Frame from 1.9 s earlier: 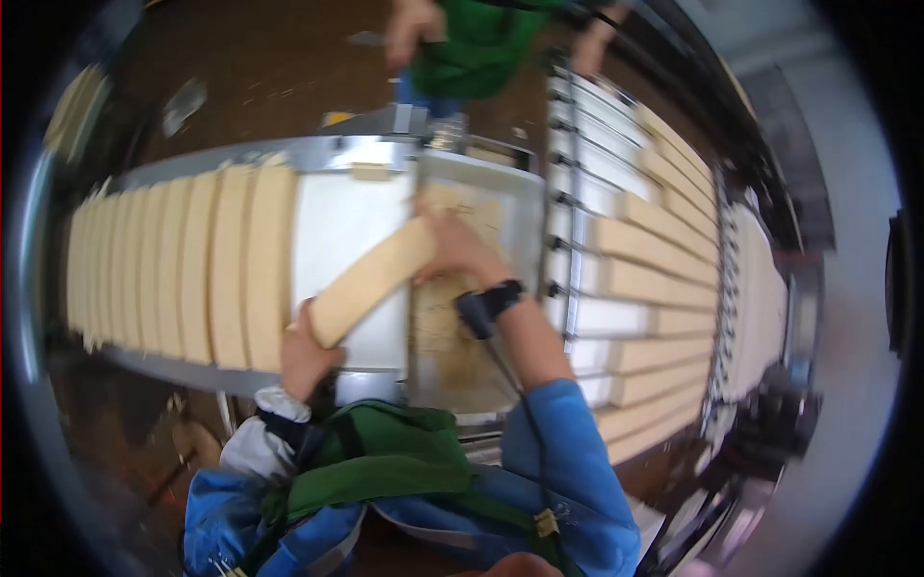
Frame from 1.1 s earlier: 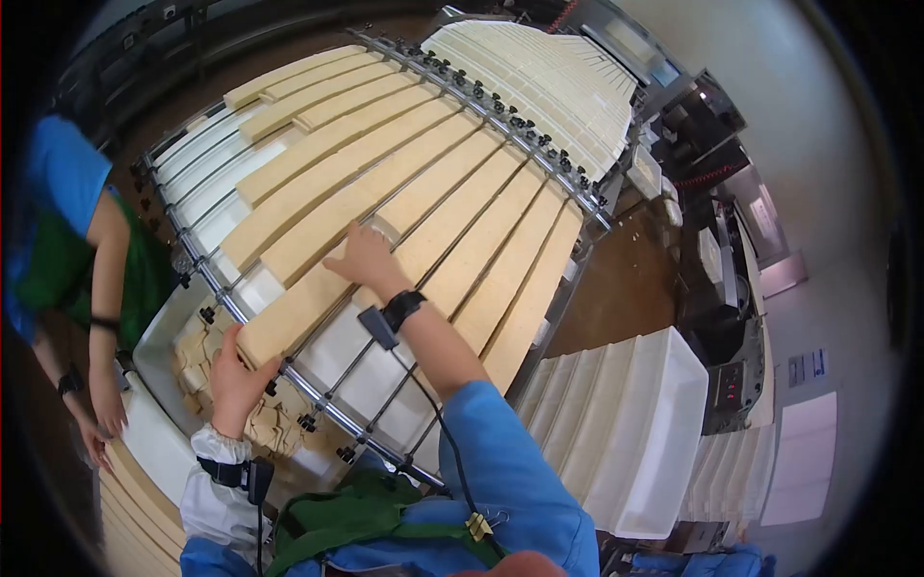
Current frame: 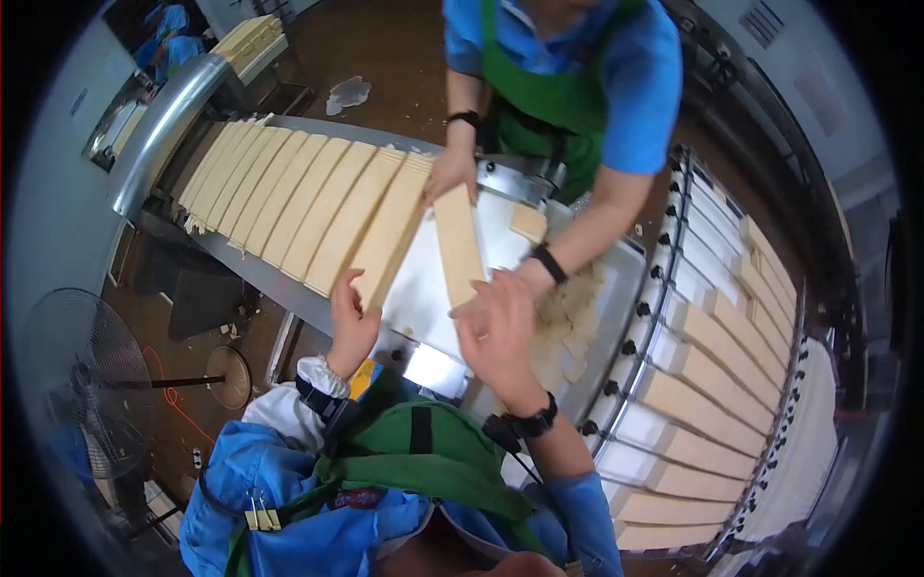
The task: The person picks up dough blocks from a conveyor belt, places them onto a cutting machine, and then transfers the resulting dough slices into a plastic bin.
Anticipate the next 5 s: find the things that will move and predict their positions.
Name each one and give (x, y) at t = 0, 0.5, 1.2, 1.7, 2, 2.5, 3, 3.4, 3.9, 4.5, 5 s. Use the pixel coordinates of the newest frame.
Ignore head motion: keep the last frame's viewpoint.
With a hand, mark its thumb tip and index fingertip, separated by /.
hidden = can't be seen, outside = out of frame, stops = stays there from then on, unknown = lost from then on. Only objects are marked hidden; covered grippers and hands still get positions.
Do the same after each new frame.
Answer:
long beige dough block: (390, 235) (397, 238) (445, 264) (488, 296) (634, 336) (614, 459) (630, 467) (640, 469) (656, 475) stops
long beige dough block: (325, 211) (325, 211) (325, 211) (325, 211) (325, 211) (325, 211) (325, 211) (325, 211) (325, 211) (325, 211) (397, 227)
small dough end piece: hidden hidden hidden hidden hidden hidden hidden (582, 438) (582, 437) (507, 326) hidden
short dough chunk: hidden hidden hidden hidden hidden hidden hidden (611, 460) (623, 501) hidden hidden
left hand: (373, 308)/(362, 274) (368, 313)/(363, 282) (395, 304)/(393, 266) (437, 308)/(434, 275) (570, 326)/(584, 289) (576, 467)/(596, 430) (599, 470)/(618, 430) (581, 444)/(601, 418) (577, 434)/(609, 412) (514, 347)/(515, 307) (372, 303)/(353, 270)
right hand: (469, 311)/(481, 281) (398, 190)/(419, 164) (479, 225)/(519, 211) (540, 311)/(540, 286) (673, 365)/(689, 342) (633, 481)/(655, 460) (631, 482)/(648, 477) (603, 465)/(631, 466) (607, 505)/(647, 501) (620, 482)/(645, 492) (449, 263)/(461, 231)

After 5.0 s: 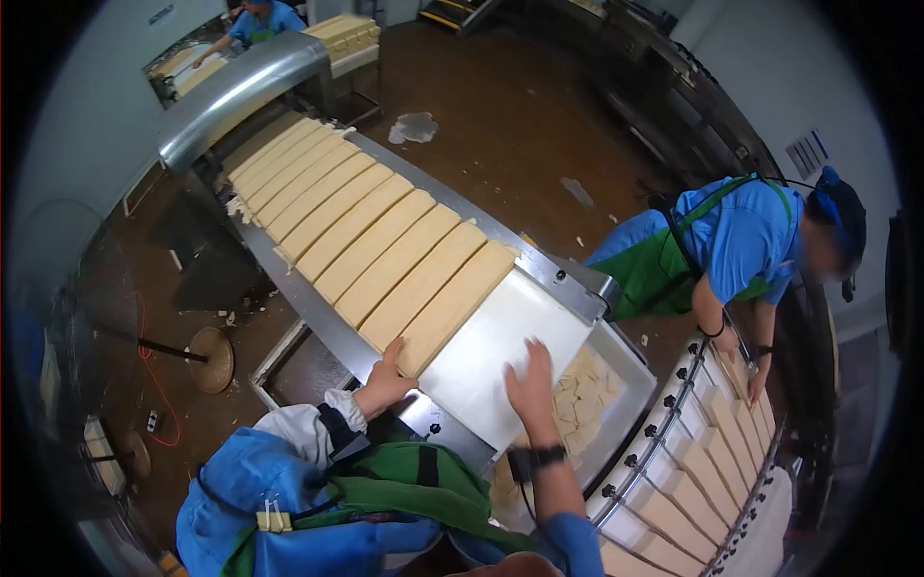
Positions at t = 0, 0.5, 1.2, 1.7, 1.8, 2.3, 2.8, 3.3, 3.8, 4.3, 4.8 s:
long beige dough block: (455, 307) (446, 322) (508, 376) (545, 451) (572, 498) outside outside outside outside stops
left hand: (416, 380)/(401, 338) (409, 376)/(404, 335) (440, 392)/(454, 352) (497, 432)/(520, 404) (525, 484)/(557, 452) outside outside outside outside/(597, 567) (577, 494)/(594, 468) (468, 427)/(461, 389)
right hand: (509, 367)/(529, 340) (468, 269)/(493, 255) (538, 372)/(580, 355) (574, 487)/(601, 474) (596, 536)/(625, 524) outside outside outside outside (569, 570)/outside (578, 471)/(604, 458)

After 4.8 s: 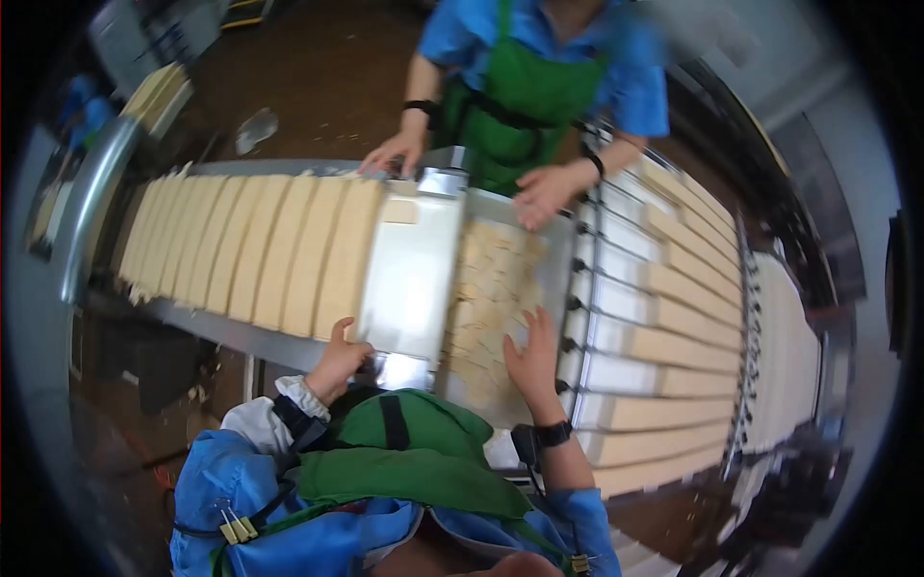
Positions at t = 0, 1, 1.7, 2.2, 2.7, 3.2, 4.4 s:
long beige dough block: (310, 255) (295, 246) (340, 259) (394, 303) (593, 374) (620, 378) (646, 384)
left hand: (371, 351)/(352, 320) (295, 321)/(286, 295) (321, 329)/(310, 286) (351, 319)/(344, 302) (527, 381)/(543, 337) (592, 378)/(592, 344) (578, 370)/(593, 347)
right hand: (506, 340)/(525, 314) (311, 203)/(323, 182) (370, 208)/(393, 191) (450, 303)/(444, 279) (620, 392)/(637, 359) (650, 359)/(656, 377) (598, 376)/(617, 374)

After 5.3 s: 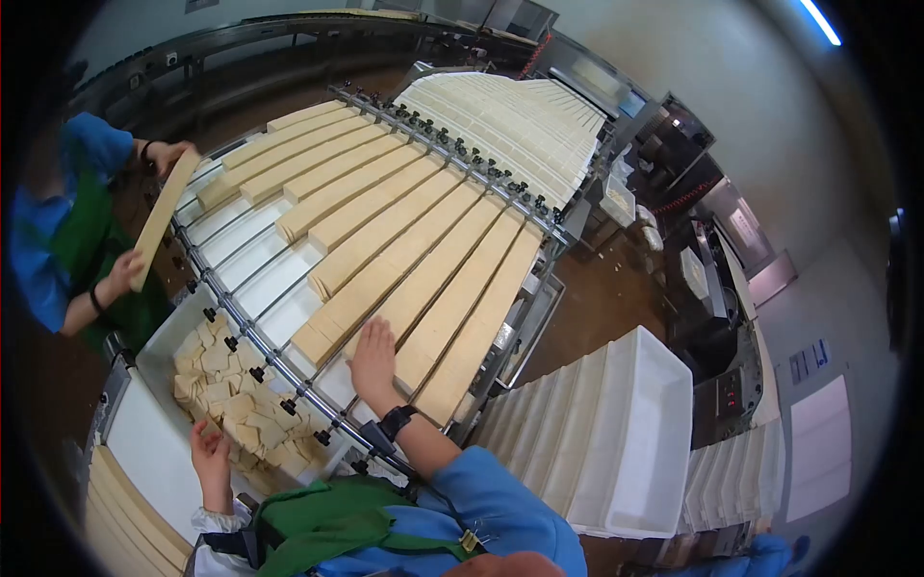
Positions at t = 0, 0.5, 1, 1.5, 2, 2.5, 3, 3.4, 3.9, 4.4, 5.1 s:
long beige dough block: (137, 508) (137, 508) (151, 498) (156, 496) (179, 464) (198, 407) (256, 291) (266, 277) (278, 260) stops
small dough end piece: hidden hidden hidden hidden hidden hidden hidden (220, 299) (212, 318) hidden hidden
short dough chunk: hidden hidden hidden hidden hidden hidden hidden hidden (232, 293) (346, 355) (289, 360)
left hand: (223, 439)/(205, 419) (198, 518)/(177, 507) (192, 554)/(171, 548) (172, 549)/(168, 540) (191, 532)/(162, 510) (177, 460)/(152, 441) (218, 310)/(191, 289) (226, 300)/(206, 290) (210, 331)/(194, 308) (224, 434)/(207, 415) (196, 504)/(178, 494)
right hand: (349, 360)/(370, 320) (263, 377)/(255, 341) (112, 484)/(95, 458) (103, 472)/(93, 449) (148, 448)/(146, 415) (215, 376)/(193, 349) (286, 256)/(299, 231) (239, 297)/(252, 292) (228, 309)/(245, 270) (347, 371)/(357, 337) (284, 379)/(286, 335)

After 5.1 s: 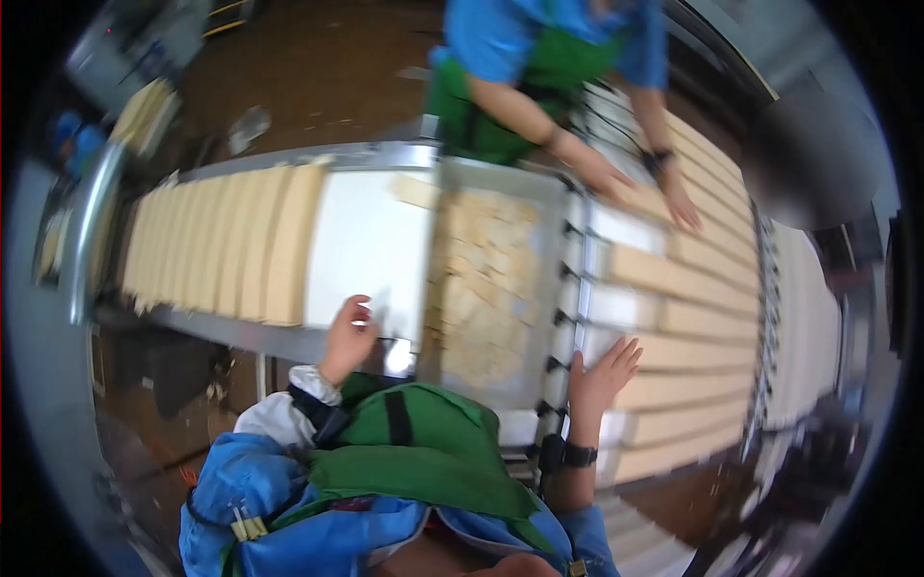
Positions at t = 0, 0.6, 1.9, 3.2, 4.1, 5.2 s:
long beige dough block: (293, 244) (311, 253) (464, 287) (648, 317) (662, 331) (662, 331)
small dough end piece: hidden hidden hidden (582, 284) (491, 321) (465, 374)
short dough chunk: hidden hidden hidden (619, 303) (618, 348) hidden
left hand: (372, 326)/(365, 299) (289, 335)/(273, 301) (400, 310)/(394, 268) (588, 292)/(580, 257) (480, 314)/(492, 287) (456, 361)/(466, 353)
right hand: (577, 353)/(620, 337) (287, 205)/(300, 176) (518, 301)/(528, 268) (614, 314)/(628, 317) (602, 355)/(639, 341) (454, 393)/(485, 353)

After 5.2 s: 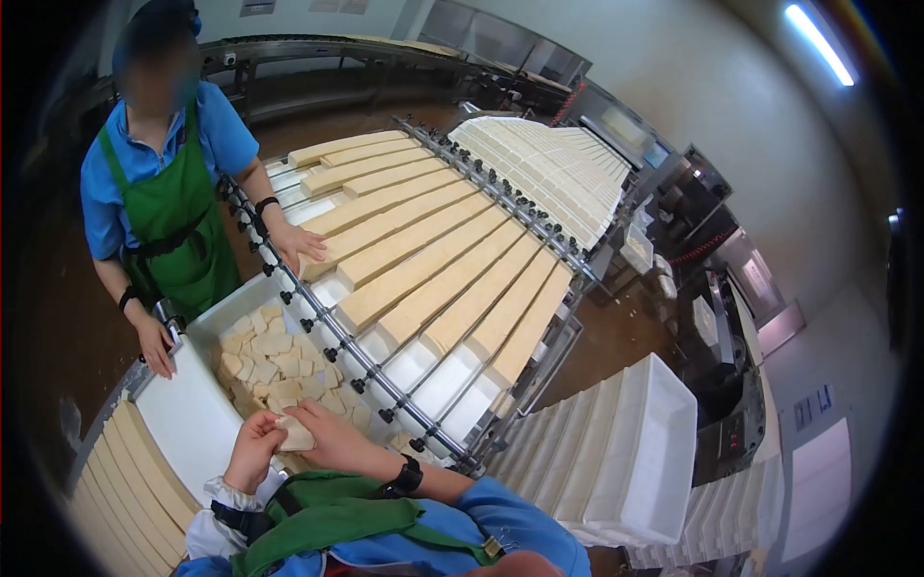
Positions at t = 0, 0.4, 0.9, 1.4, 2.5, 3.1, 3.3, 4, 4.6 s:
long beige dough block: (145, 472) (145, 472) (145, 472) (145, 472) (145, 472) (145, 472) (145, 472) (124, 466) (141, 444)
left hand: (284, 432)/(283, 421) (287, 437)/(284, 434) (305, 443)/(301, 445) (296, 433)/(292, 437) (297, 430)/(290, 434) (260, 433)/(237, 399) (228, 470)/(214, 463) (202, 525)/(179, 510) (202, 502)/(166, 486)
right hand: (300, 449)/(282, 407) (297, 443)/(292, 428) (324, 414)/(312, 406) (312, 387)/(313, 350) (316, 352)/(313, 340) (281, 371)/(273, 341) (237, 389)/(226, 367) (131, 431)/(120, 407) (161, 389)/(168, 359)

